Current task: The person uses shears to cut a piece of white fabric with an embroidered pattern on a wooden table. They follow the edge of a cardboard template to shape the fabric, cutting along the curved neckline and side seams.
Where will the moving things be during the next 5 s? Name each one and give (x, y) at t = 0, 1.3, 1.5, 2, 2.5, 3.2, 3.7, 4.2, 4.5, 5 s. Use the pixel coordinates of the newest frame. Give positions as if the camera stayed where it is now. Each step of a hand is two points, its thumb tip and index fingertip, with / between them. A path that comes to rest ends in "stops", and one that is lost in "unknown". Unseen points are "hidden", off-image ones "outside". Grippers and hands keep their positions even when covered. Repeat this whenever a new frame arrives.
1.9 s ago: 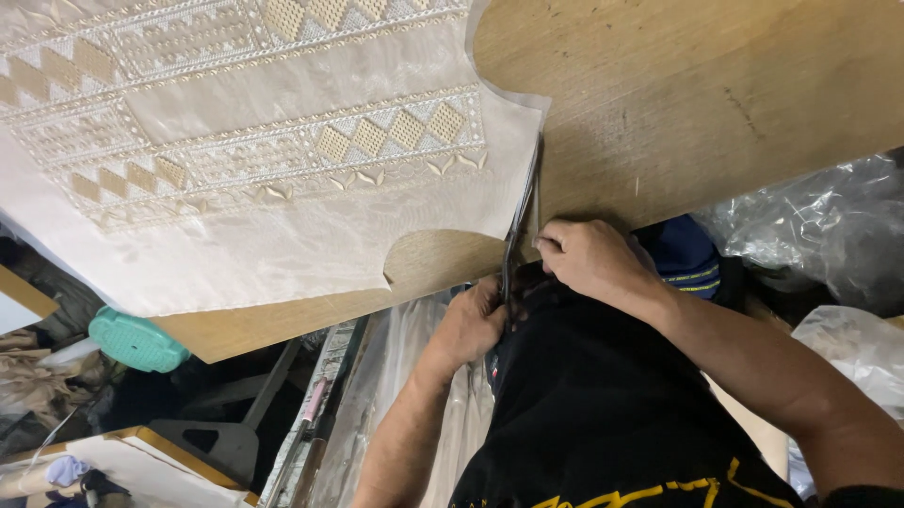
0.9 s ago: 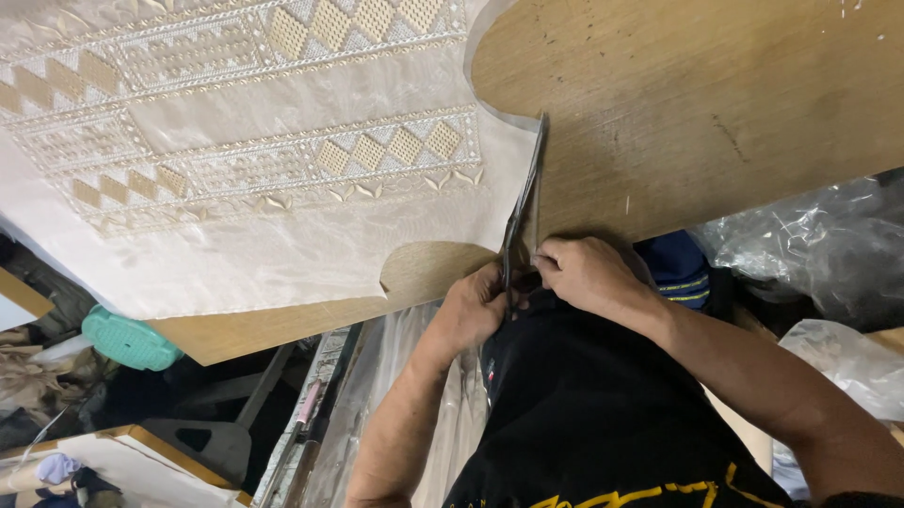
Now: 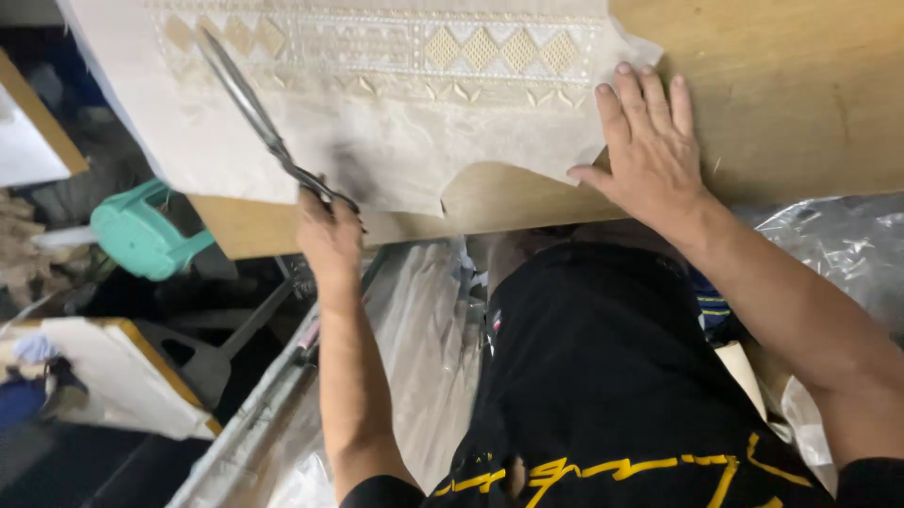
large metal shears: (275, 144) (502, 252) (531, 281) (558, 235) (576, 220) (575, 221) (576, 221) (560, 219) (547, 215) (529, 214)
white embroidered fabric panel: (353, 71) (376, 143) (393, 180) stops
left hand: (332, 198)/(319, 178) (526, 308)/(514, 311) (562, 326)/(549, 330) (591, 286)/(580, 297) (615, 273)/(616, 249) (614, 274)/(615, 253) (617, 277)/(621, 255) (601, 273)/(605, 257) (583, 270)/(587, 255) (555, 275)/(562, 264)
right hand: (570, 176)/(604, 84) (559, 101)/(554, 28) (546, 102)/(545, 29) (561, 91)/(555, 30) (568, 120)/(564, 84) (545, 172)/(529, 150) (546, 173)/(529, 152) (541, 173)/(523, 155) stops

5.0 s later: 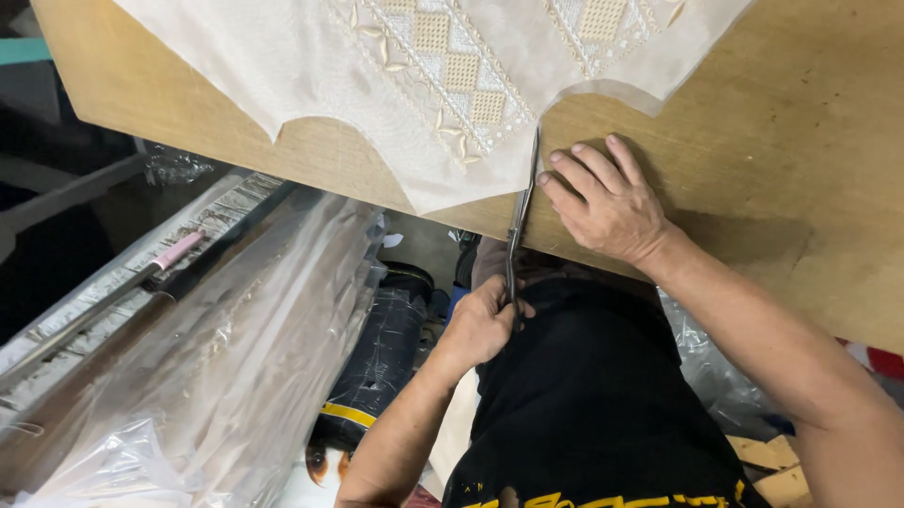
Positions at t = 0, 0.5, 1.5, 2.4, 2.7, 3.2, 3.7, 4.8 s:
large metal shears: (514, 236) (501, 229) (489, 205) (473, 183) (462, 180) (451, 163) (447, 139) (459, 88)
left hand: (520, 309)/(526, 297) (502, 300)/(502, 297) (484, 276)/(475, 276) (465, 260)/(456, 252) (435, 250)/(432, 242) (416, 234)/(412, 230) (394, 199)/(402, 198) (382, 115)/(399, 133)
right hand: (550, 201)/(538, 178) (552, 196)/(539, 176) (550, 194)/(540, 166) (553, 194)/(546, 168) (552, 194)/(543, 167) (560, 134)/(588, 86) (551, 114)/(595, 69) (538, 122)/(602, 67)

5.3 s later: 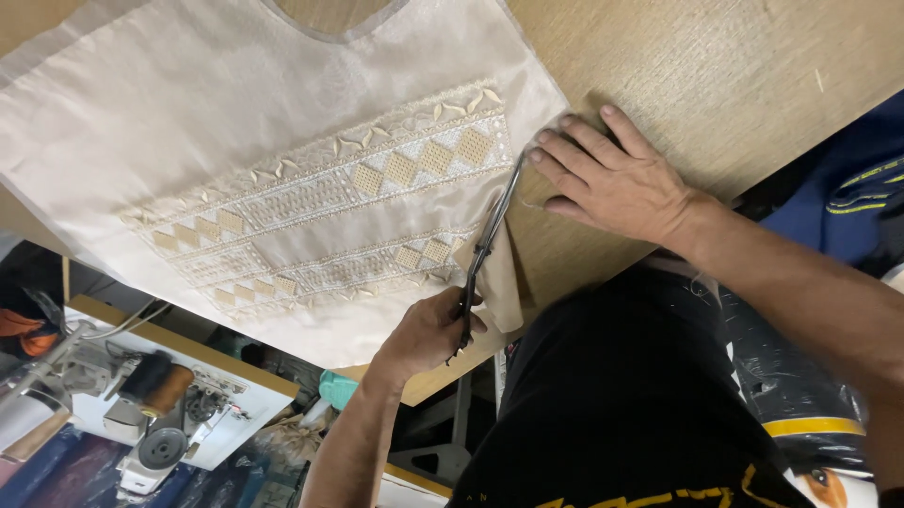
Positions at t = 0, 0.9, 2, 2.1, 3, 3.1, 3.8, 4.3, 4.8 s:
large metal shears: (482, 250) (465, 227) (466, 211) (467, 210) (489, 215) (505, 244) (550, 263) (601, 207) (628, 176)
left hand: (470, 321)/(482, 307) (438, 295)/(452, 284) (437, 278)/(445, 267) (438, 277)/(448, 267) (467, 283)/(465, 277) (475, 320)/(475, 304) (571, 334)/(554, 335) (648, 271)/(625, 279) (679, 254)/(686, 230)
right hand: (538, 207)/(530, 153) (542, 204)/(543, 143) (543, 199)/(545, 142) (544, 201)/(544, 143) (552, 200)/(561, 147) (579, 209)/(592, 162) (571, 68)/(543, 19) (563, 17)/outside (575, 12)/outside

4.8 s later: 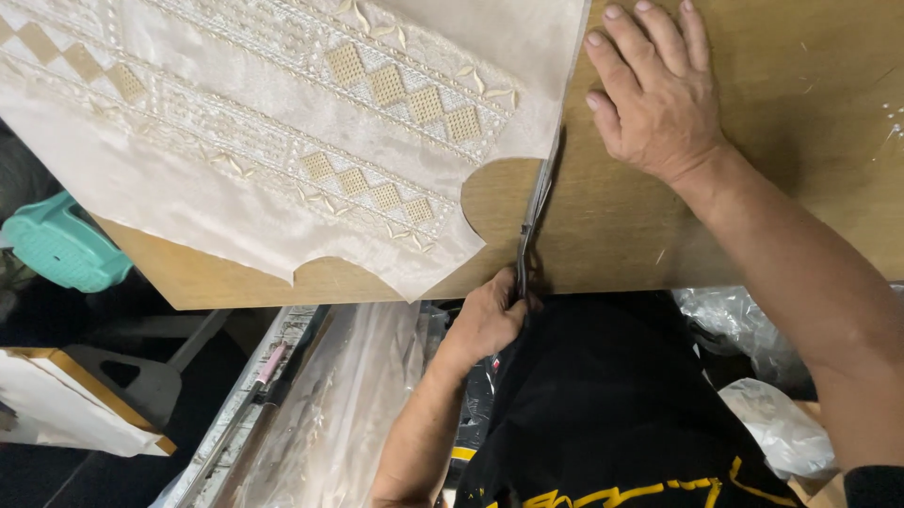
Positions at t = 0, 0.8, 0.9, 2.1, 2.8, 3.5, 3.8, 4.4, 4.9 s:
large metal shears: (527, 230) (528, 230) (528, 230) (536, 216) (545, 195) (549, 174) (548, 173) (556, 145) (563, 122)
left hand: (521, 306)/(534, 292) (516, 306)/(534, 302) (517, 304)/(534, 297) (531, 291)/(550, 279) (538, 274)/(558, 263) (543, 255)/(561, 246) (541, 255)/(565, 240) (564, 219)/(567, 220) (577, 195)/(568, 202)
right hand: (589, 94)/(591, 40) (584, 88)/(590, 39) (585, 89)/(589, 39) (585, 89)/(591, 41) (587, 89)/(593, 42) (590, 89)/(598, 39) (590, 89)/(600, 38) (591, 89)/(604, 24) (592, 90)/(605, 27)

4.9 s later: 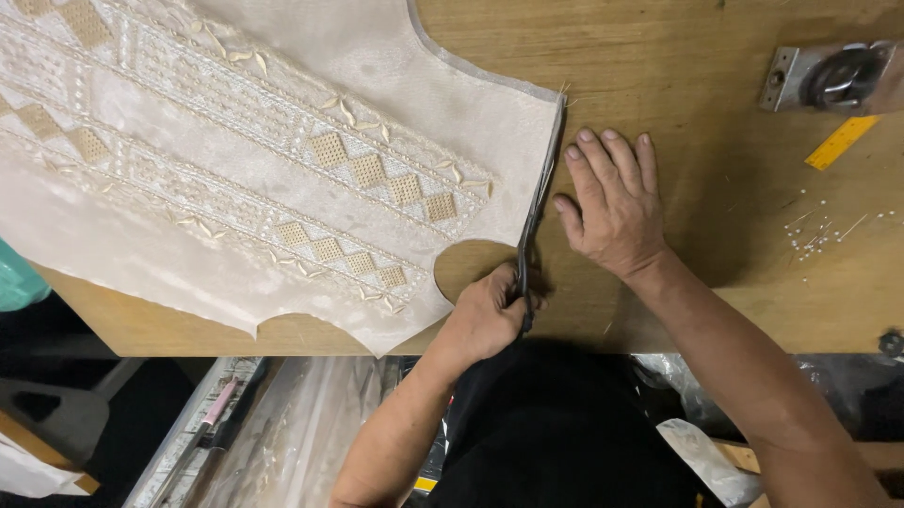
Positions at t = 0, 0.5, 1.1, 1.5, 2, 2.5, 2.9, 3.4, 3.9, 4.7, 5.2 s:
large metal shears: (530, 226) (532, 224) (535, 224) (538, 219) (532, 217) (544, 237) (395, 274) (102, 156) (300, 266) (196, 337) (64, 109)
white embroidered fabric panel: (247, 155) (247, 155) (247, 155) (247, 155) (247, 155) (247, 155) (232, 177) (307, 127) (344, 134) (413, 146) (387, 161)
left hand: (539, 295)/(531, 296) (538, 294)/(527, 290) (541, 309)/(533, 298) (541, 302)/(524, 301) (529, 300)/(519, 297) (525, 323)/(520, 311) (412, 342)/(400, 328) (170, 216)/(140, 216) (327, 339)/(323, 316) (251, 376)/(245, 361) (108, 183)/(65, 167)
right hand: (555, 198)/(568, 149) (555, 200)/(569, 150) (571, 123)/(564, 127) (574, 129)/(557, 133) (576, 120)/(565, 136) (581, 136)/(577, 152) (634, 368)/(647, 365) (358, 319)/(354, 276) unknown

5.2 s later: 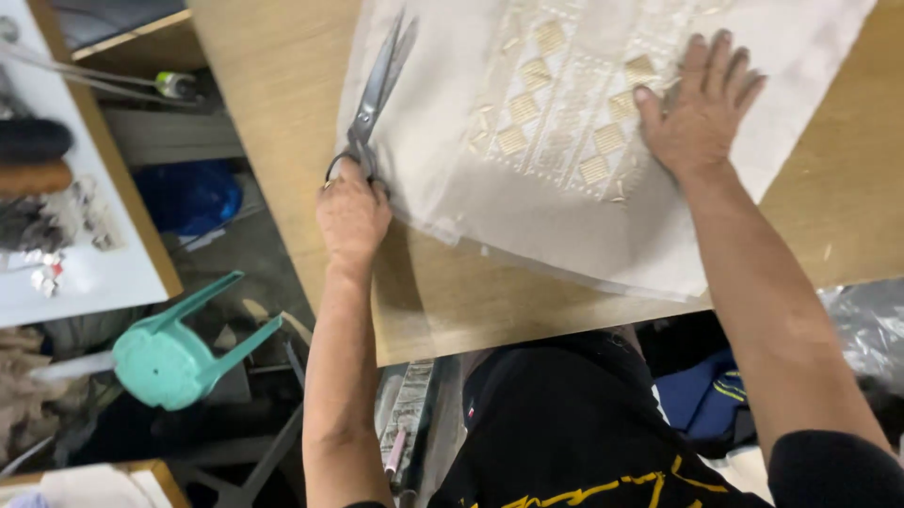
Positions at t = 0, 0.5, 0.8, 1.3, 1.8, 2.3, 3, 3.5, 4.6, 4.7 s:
large metal shears: (362, 130) (411, 239) (420, 237) (427, 330) (439, 365) (458, 334) (460, 334) (453, 326) (438, 287) (437, 285)
white embroidered fabric panel: (593, 120) (547, 89) (541, 91) (567, 151) (526, 177) stops
left hand: (374, 187)/(352, 175) (431, 291)/(420, 292) (443, 285)/(431, 285) (455, 378)/(445, 375) (453, 416)/(438, 414) (472, 393)/(483, 380) (474, 392)/(484, 371) (466, 382)/(477, 359) (457, 345)/(466, 332) (455, 343)/(466, 330)
right hand: (641, 84)/(702, 29) (613, 63)/outside (618, 146)/(653, 82) (505, 222)/(503, 161) (448, 233)/(447, 179) (443, 237)/(444, 180) (456, 245)/(455, 187) (451, 269)/(442, 212) (458, 241)/(457, 179) (458, 233)/(458, 171)

